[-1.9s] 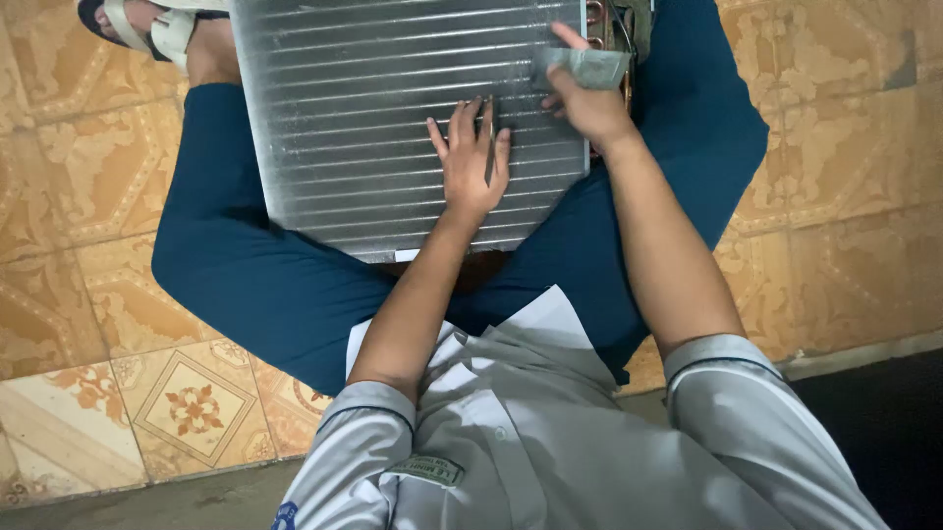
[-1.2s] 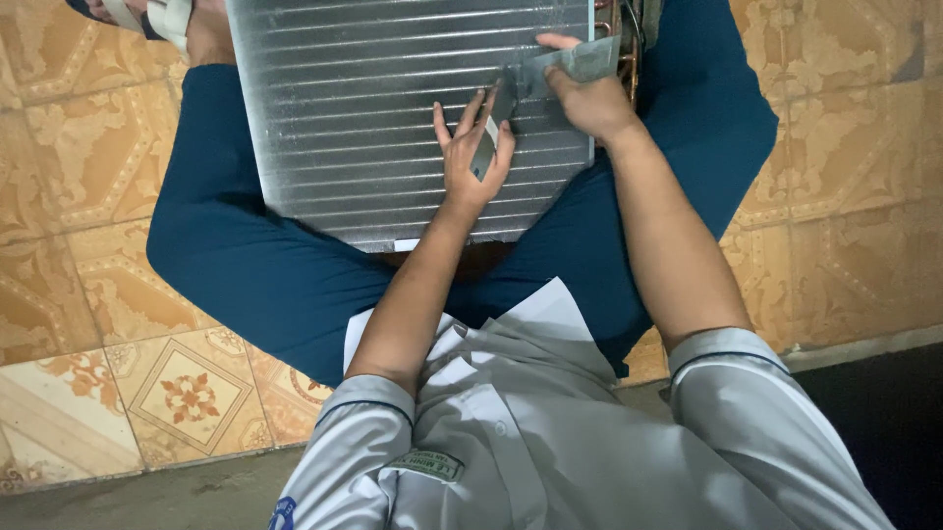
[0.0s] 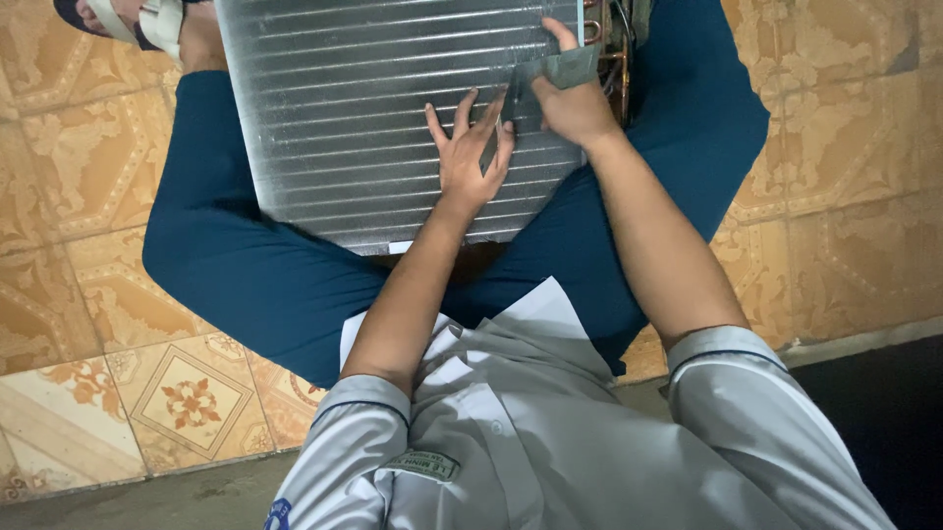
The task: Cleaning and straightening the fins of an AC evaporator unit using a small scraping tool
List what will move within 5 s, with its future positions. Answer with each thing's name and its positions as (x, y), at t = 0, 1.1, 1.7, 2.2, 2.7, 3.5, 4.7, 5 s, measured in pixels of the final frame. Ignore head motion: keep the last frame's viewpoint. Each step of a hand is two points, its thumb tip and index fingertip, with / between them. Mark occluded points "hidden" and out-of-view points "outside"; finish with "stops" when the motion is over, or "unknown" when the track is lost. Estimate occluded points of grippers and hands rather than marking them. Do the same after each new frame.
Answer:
left hand: (511, 126)/(507, 90) (516, 134)/(511, 93) (499, 126)/(492, 102) (508, 129)/(505, 111) (509, 129)/(505, 109) (513, 136)/(504, 128) (512, 135)/(505, 114) (513, 133)/(506, 119)
right hand: (539, 83)/(546, 20) (539, 89)/(537, 42) (552, 84)/(545, 33) (543, 88)/(537, 39) (541, 85)/(532, 45) stops

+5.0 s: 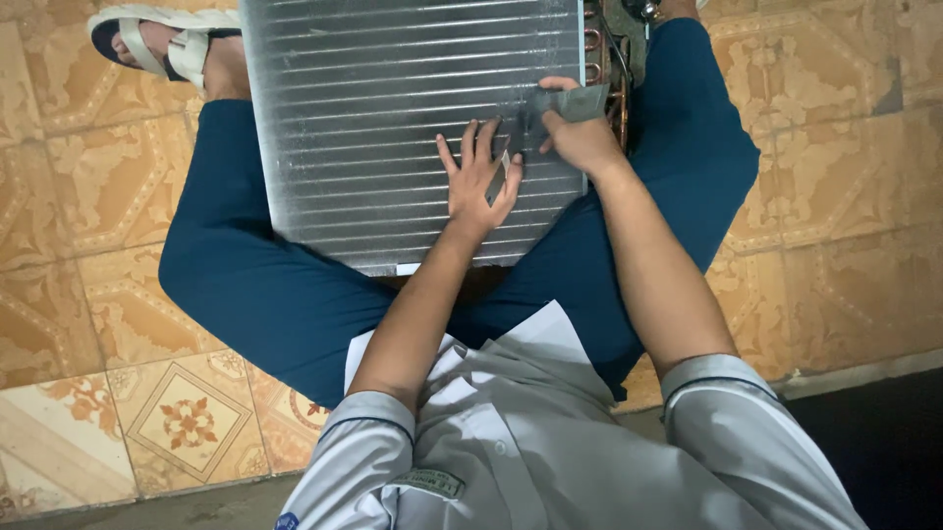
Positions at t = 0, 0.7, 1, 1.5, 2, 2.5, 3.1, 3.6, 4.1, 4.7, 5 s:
left hand: (516, 161)/(509, 147) (516, 152)/(489, 120) (515, 153)/(490, 123) (514, 155)/(510, 149) (514, 154)/(510, 145) (515, 157)/(511, 140) (512, 156)/(506, 146) (514, 158)/(506, 129) (513, 156)/(508, 138) (511, 154)/(505, 142) (515, 155)/(508, 159)

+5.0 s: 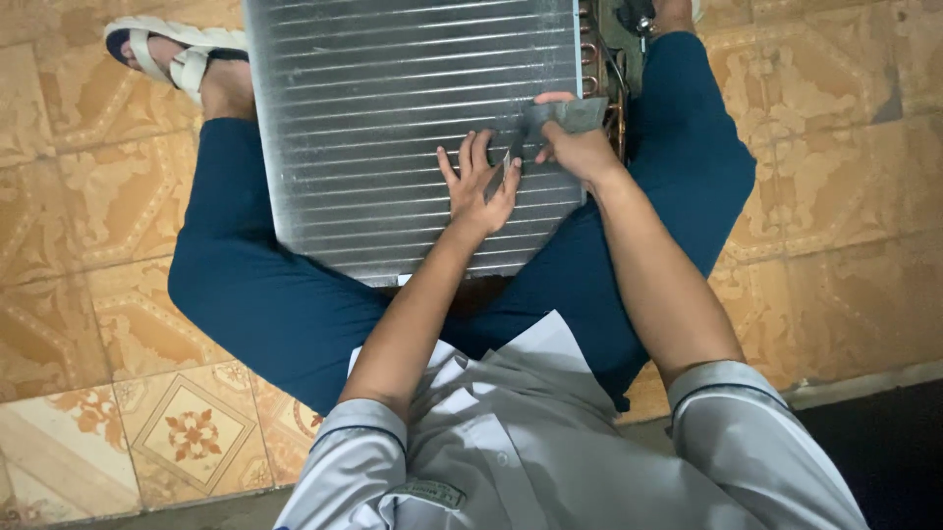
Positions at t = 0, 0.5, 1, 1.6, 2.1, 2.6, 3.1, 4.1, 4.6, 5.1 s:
flat metal scraper with white tape band: (505, 162) (479, 164) (496, 175) (492, 171) (488, 170) (504, 154) stops
wide flat gray metal scraper: (566, 116) (596, 94) (588, 96) (582, 102) (581, 101) (574, 105) stops
left hand: (515, 164)/(509, 167) (494, 164)/(485, 140) (509, 176)/(499, 160) (503, 171)/(498, 145) (498, 167)/(492, 133) (515, 157)/(509, 129) (517, 155)/(511, 132) (518, 159)/(514, 134) (521, 160)/(514, 148) (520, 155)/(512, 144)
right hand: (547, 131)/(536, 102) (576, 98)/(573, 73) (565, 102)/(559, 82) (557, 107)/(550, 116) (558, 113)/(555, 79) (554, 118)/(545, 90) (549, 118)/(538, 94) stops

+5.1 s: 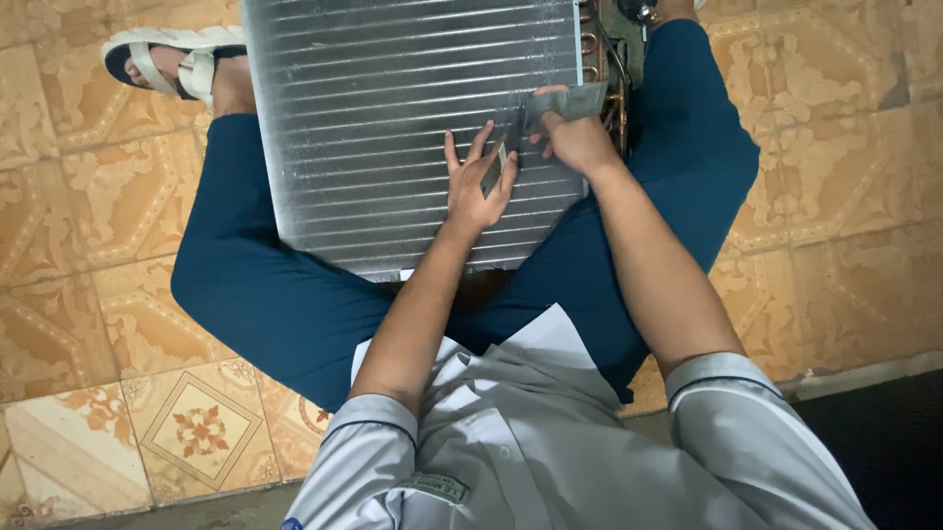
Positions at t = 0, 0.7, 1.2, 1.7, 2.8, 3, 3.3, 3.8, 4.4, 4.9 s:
left hand: (515, 156)/(508, 143) (514, 153)/(488, 111) (512, 152)/(487, 114) (511, 148)/(487, 110) (507, 154)/(486, 124) (514, 154)/(504, 133) (514, 156)/(510, 148) (514, 155)/(488, 126) stops
right hand: (547, 117)/(534, 97) (552, 121)/(534, 100) (531, 120)/(522, 145) (529, 116)/(524, 145) (559, 108)/(552, 86) (557, 108)/(547, 87) (550, 112)/(538, 93) stops

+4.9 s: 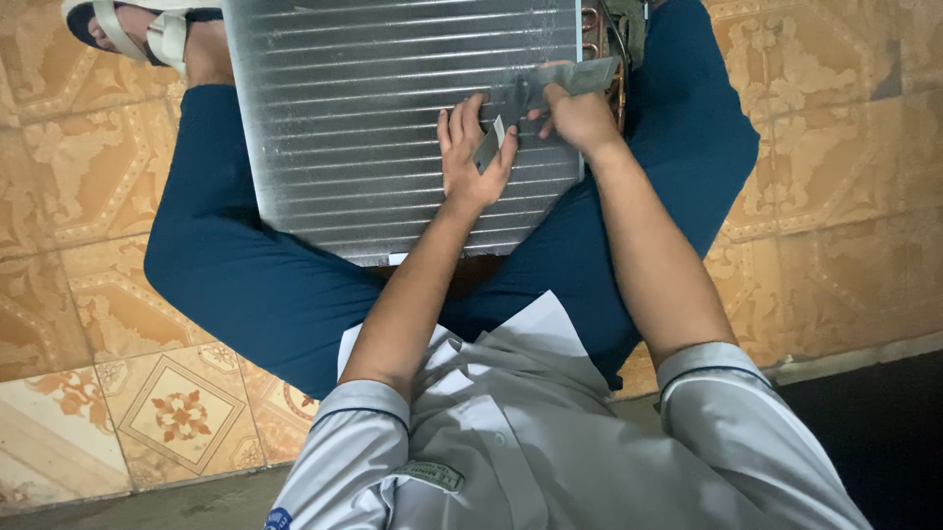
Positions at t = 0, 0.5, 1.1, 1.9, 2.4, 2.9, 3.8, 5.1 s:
flat metal scraper with white tape band: (497, 130) (499, 131) (500, 132) (480, 139) (496, 134) (500, 135) (517, 155) (507, 160)
wide flat gray metal scraper: (573, 78) (574, 77) (575, 77) (596, 63) (606, 57) (603, 56) (566, 57) (547, 73)
left hand: (512, 132)/(485, 98) (512, 131)/(482, 99) (513, 131)/(487, 99) (491, 129)/(485, 99) (503, 163)/(486, 90) (510, 148)/(515, 100) (513, 149)/(519, 108) (574, 319)/(606, 308)
right hand: (550, 88)/(538, 67) (551, 88)/(541, 68) (552, 88)/(541, 64) (570, 68)/(569, 37) (582, 63)/(576, 24) (586, 65)/(586, 48) (554, 85)/(559, 64) (544, 94)/(551, 57)

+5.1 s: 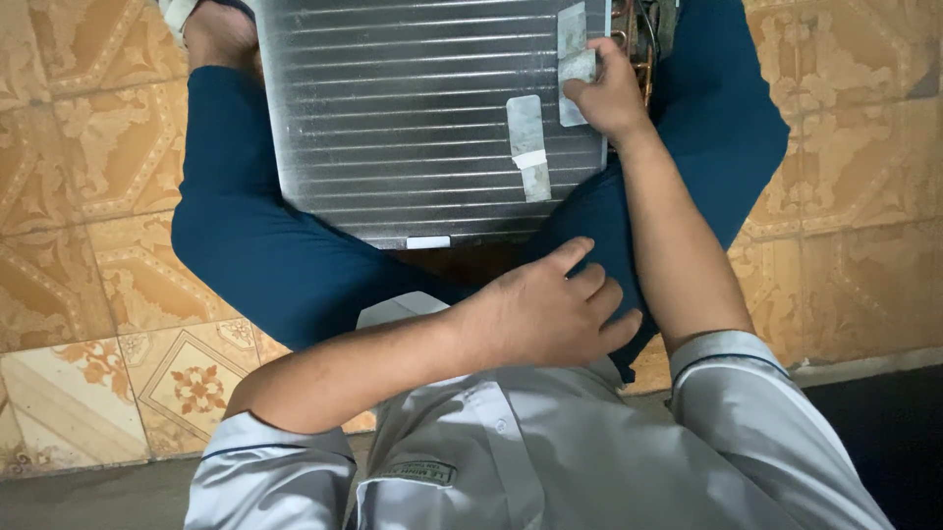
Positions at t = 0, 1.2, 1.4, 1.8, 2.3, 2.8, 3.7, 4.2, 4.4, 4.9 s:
flat metal scraper with white tape band: (528, 150) (528, 150) (534, 151) (534, 149) (537, 146) (542, 142) (455, 94) (469, 92) (477, 92) (504, 104)
wide flat gray metal scraper: (575, 65) (590, 47) (605, 51) (604, 50) (601, 54) (596, 48) (590, 38) (579, 65) (579, 67) (581, 84)
left hand: (593, 314)/(628, 305) (475, 197)/(507, 166) (510, 171)/(539, 141) (521, 199)/(548, 157) (530, 189)/(560, 160) (543, 172)/(556, 158) (470, 136)/(474, 76) (456, 96)/(480, 126) (482, 111)/(468, 78) (506, 127)/(504, 96)
right hand: (570, 86)/(579, 49) (579, 68)/(585, 40) (596, 70)/(607, 47) (598, 66)/(604, 26) (597, 66)/(611, 62) (591, 78)/(598, 57) (596, 44)/(600, 31) (577, 56)/(578, 18) (594, 44)/(573, 26) (577, 94)/(574, 62)

